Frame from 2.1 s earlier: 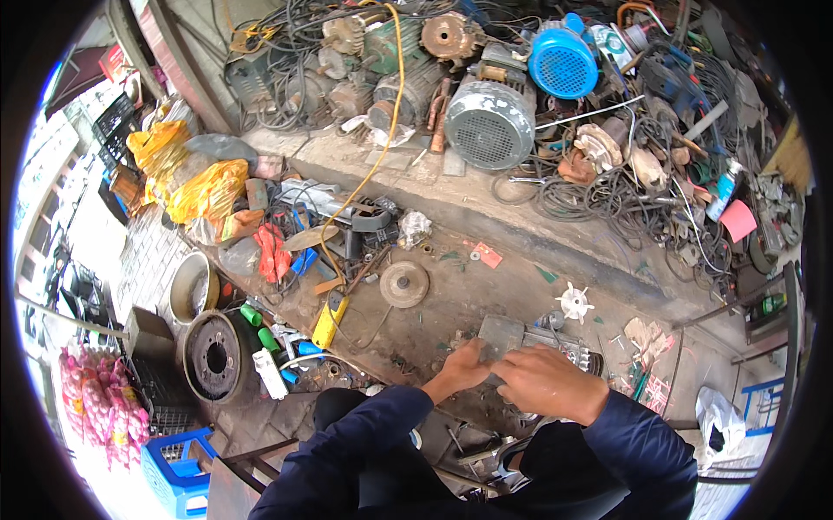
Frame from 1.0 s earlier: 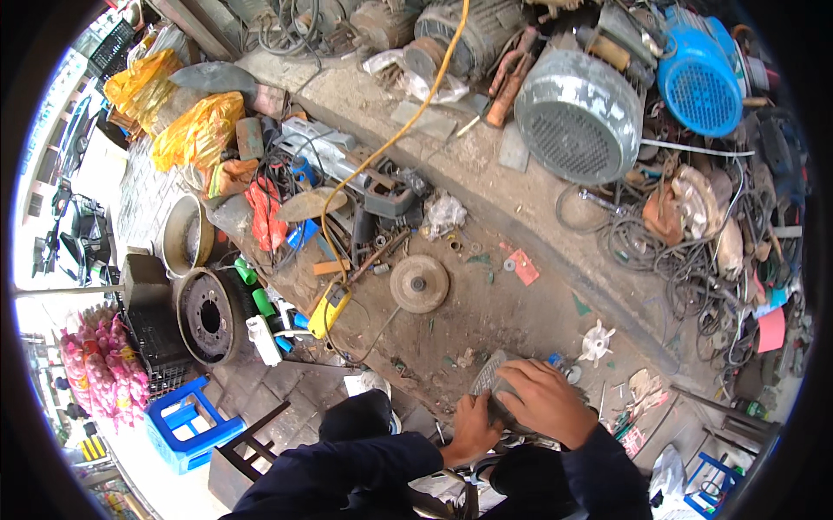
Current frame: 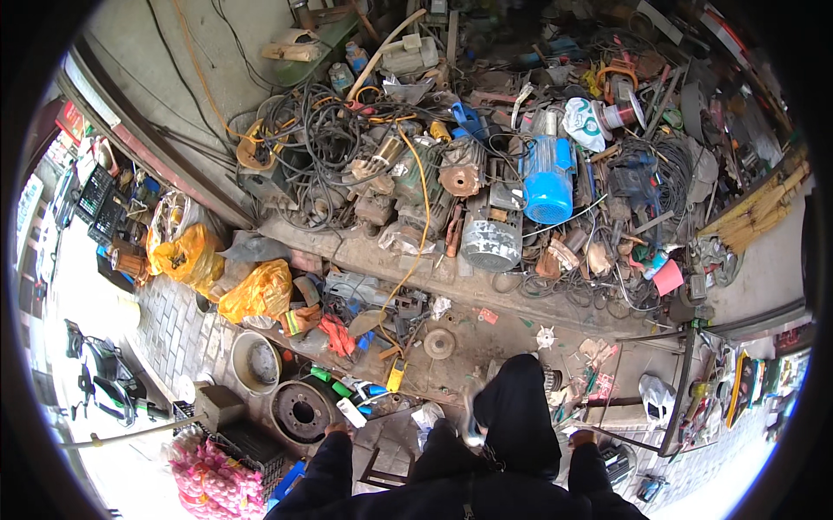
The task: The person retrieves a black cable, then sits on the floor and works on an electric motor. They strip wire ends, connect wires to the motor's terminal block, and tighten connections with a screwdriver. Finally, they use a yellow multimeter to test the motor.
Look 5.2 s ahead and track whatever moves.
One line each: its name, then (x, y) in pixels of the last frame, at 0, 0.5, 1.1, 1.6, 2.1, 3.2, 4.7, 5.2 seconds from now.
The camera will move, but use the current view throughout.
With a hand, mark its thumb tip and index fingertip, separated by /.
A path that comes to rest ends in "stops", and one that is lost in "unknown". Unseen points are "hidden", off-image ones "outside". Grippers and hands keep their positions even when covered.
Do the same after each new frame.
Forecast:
left hand: (345, 417)/(348, 415) (359, 379)/(363, 384) (380, 360)/(382, 365) (413, 355)/(404, 355) (353, 242)/(365, 249) (355, 11)/(349, 12) (465, 17)/(463, 18) (469, 11)/(468, 12)
right hand: (567, 447)/(572, 442) (565, 399)/(569, 397) (599, 248)/(601, 245) (585, 189)/(586, 190) (623, 199)/(622, 200) (565, 84)/(567, 89) (571, 45)/(573, 47) (558, 35)/(559, 35)

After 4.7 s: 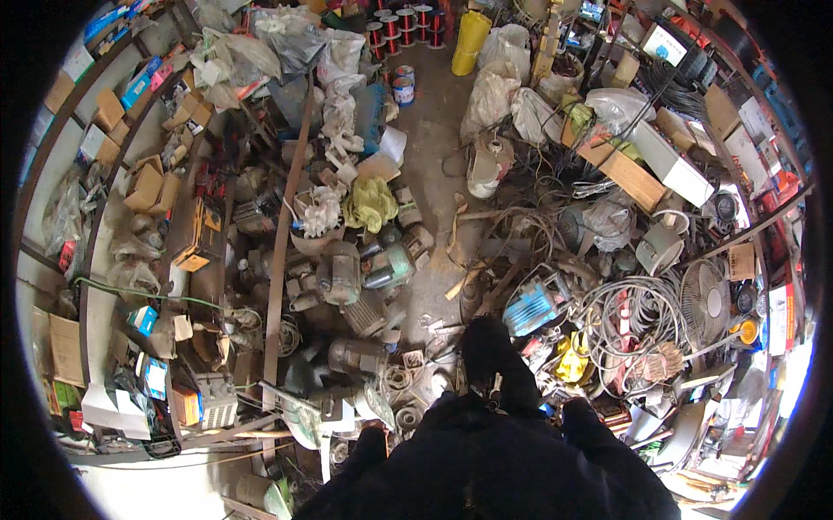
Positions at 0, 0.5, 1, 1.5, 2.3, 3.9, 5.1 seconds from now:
black power cable: hidden hidden hidden (650, 118) (650, 111) (509, 185) (533, 122)
left hand: (387, 423)/(386, 427) (375, 363)/(375, 368) (367, 254)/(367, 262) (381, 176)/(382, 185) (398, 139)/(400, 143) (511, 58)/(505, 55) (531, 127)/(529, 138)
right hand: (551, 397)/(554, 400) (525, 322)/(529, 327) (528, 233)/(531, 236) (550, 145)/(550, 150) (608, 84)/(607, 89) unknown

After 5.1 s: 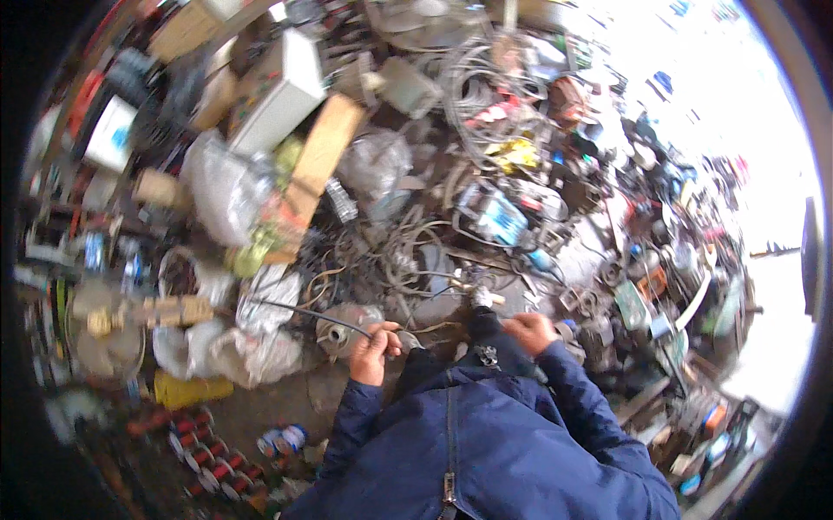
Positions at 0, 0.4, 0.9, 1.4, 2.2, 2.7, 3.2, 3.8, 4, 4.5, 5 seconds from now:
black power cable: (341, 324) (484, 304) (524, 343) (596, 298) (664, 249) (695, 188) (696, 165) (701, 155) (700, 148) (703, 142) (704, 123)
left hand: (378, 332)/(392, 327) (478, 335)/(489, 328) (479, 310)/(471, 319) (546, 209)/(534, 222) (631, 153)/(629, 162) (666, 129)/(666, 136) (669, 108)/(669, 115) (679, 103)/(679, 110) (685, 99)/(685, 106) (680, 93)/(680, 100) (680, 85)/(681, 94)
right hand: (510, 323)/(514, 329) (493, 356)/(493, 359) (582, 374)/(589, 372) (652, 357)/(652, 361) (685, 352)/(685, 353) (717, 285)/(714, 288) (726, 241)/(722, 242) (729, 212)/(725, 212) (727, 205)/(722, 205) (734, 204)/(728, 210) (747, 174)/(741, 176)

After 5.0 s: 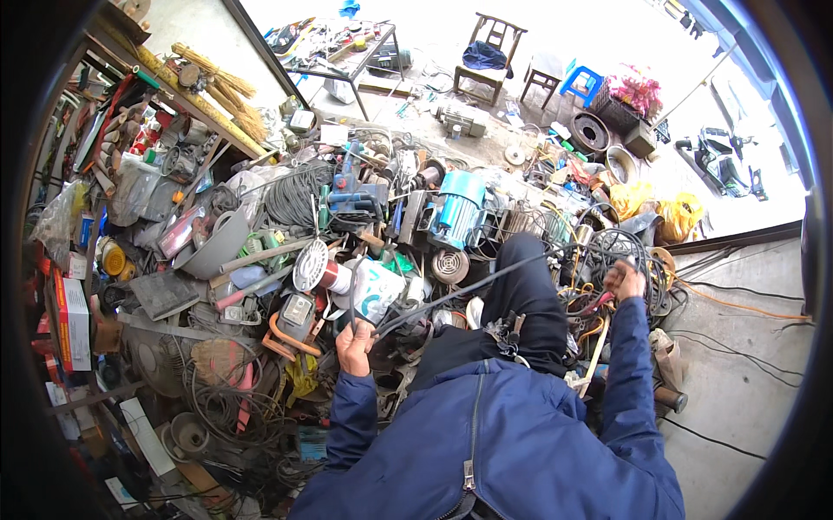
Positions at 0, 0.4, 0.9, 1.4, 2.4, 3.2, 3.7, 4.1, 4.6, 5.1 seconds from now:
black power cable: (479, 283) (462, 228) (478, 164) (465, 12) (461, 20) (452, 21) (482, 6) (489, 9) (475, 19) (454, 21)
left hand: (360, 321)/(370, 333) (315, 324)/(329, 330) (331, 94)/(341, 118) outside outside (386, 9)/(389, 15) outside/(410, 2) outside (441, 10)/(445, 15) (445, 16)/(449, 20)
right hand: (631, 257)/(617, 264) (651, 148)/(638, 148) (584, 109)/(575, 115) (550, 37)/(543, 42) (564, 68)/(558, 74) (537, 37)/(537, 43) (537, 21)/(538, 26) (546, 21)/(546, 27) (523, 20)/(524, 24) (487, 12)/(488, 15)

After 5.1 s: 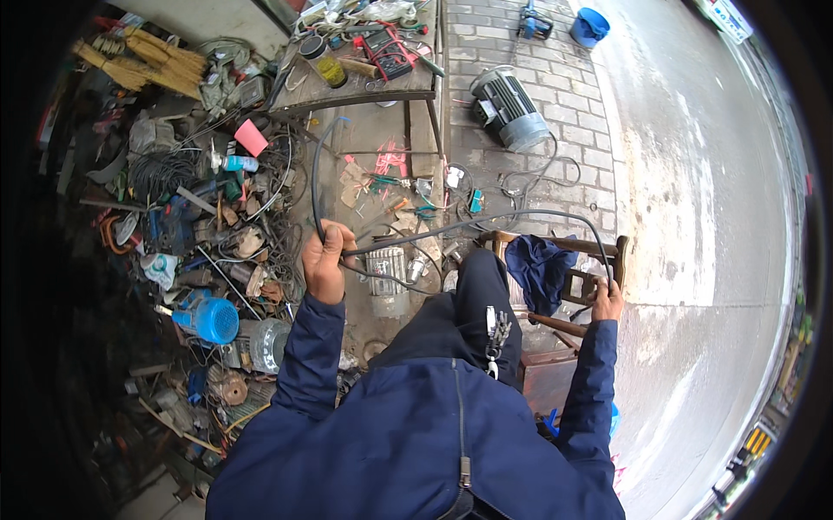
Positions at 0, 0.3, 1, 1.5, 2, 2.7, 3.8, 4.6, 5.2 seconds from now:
black power cable: (462, 224) (464, 228) (431, 218) (399, 248) (446, 293) (428, 356) (419, 273) (431, 264) (445, 264)
left hand: (330, 227)/(347, 238) (370, 258)/(385, 267) (391, 270)/(405, 270) (414, 262)/(421, 257) (413, 320)/(415, 313) (412, 421)/(403, 404) (406, 293)/(398, 283) (425, 264)/(424, 265) (430, 261)/(433, 261)
right hand: (601, 277)/(594, 280) (578, 220)/(571, 222) (504, 165)/(504, 171) (413, 240)/(407, 238) (449, 261)/(454, 262) (452, 275)/(452, 266) (431, 275)/(430, 280) (421, 258)/(416, 258) (432, 250)/(432, 251)

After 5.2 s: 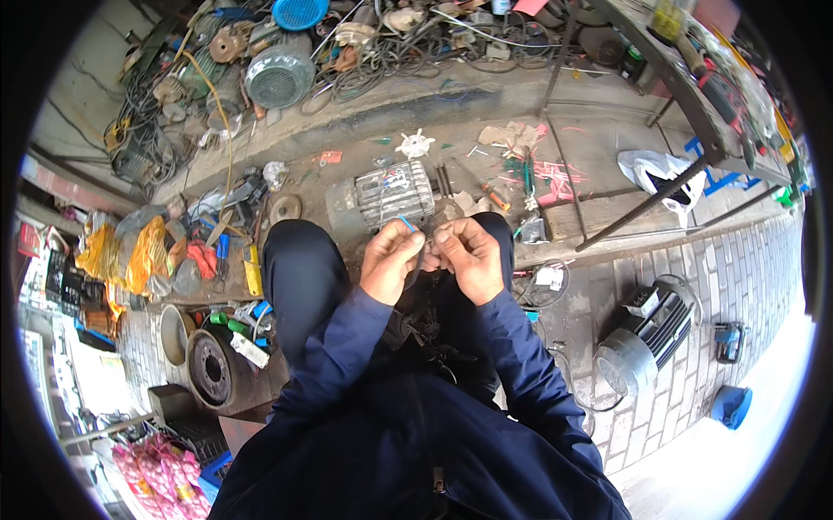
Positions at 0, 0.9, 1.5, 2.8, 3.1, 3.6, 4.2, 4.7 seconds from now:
black power cable: (416, 266) (408, 282) (415, 276) (391, 289) (375, 290) (364, 263) (352, 261) (384, 269)
thin piece of wire: hidden hidden hidden hidden hidden (574, 347) (506, 222) (435, 253)
left hand: (418, 236)/(418, 242) (413, 269)/(413, 271) (419, 270)/(420, 270) (395, 272)/(397, 274) (372, 257)/(376, 260) (356, 245)/(360, 246) (346, 239)/(351, 241) (386, 258)/(388, 261)
right hand: (440, 235)/(439, 238) (424, 266)/(427, 265) (428, 265)/(429, 268) (406, 270)/(410, 266) (443, 286)/(451, 274) (573, 347)/(575, 343) (518, 230)/(519, 223) (441, 263)/(441, 257)

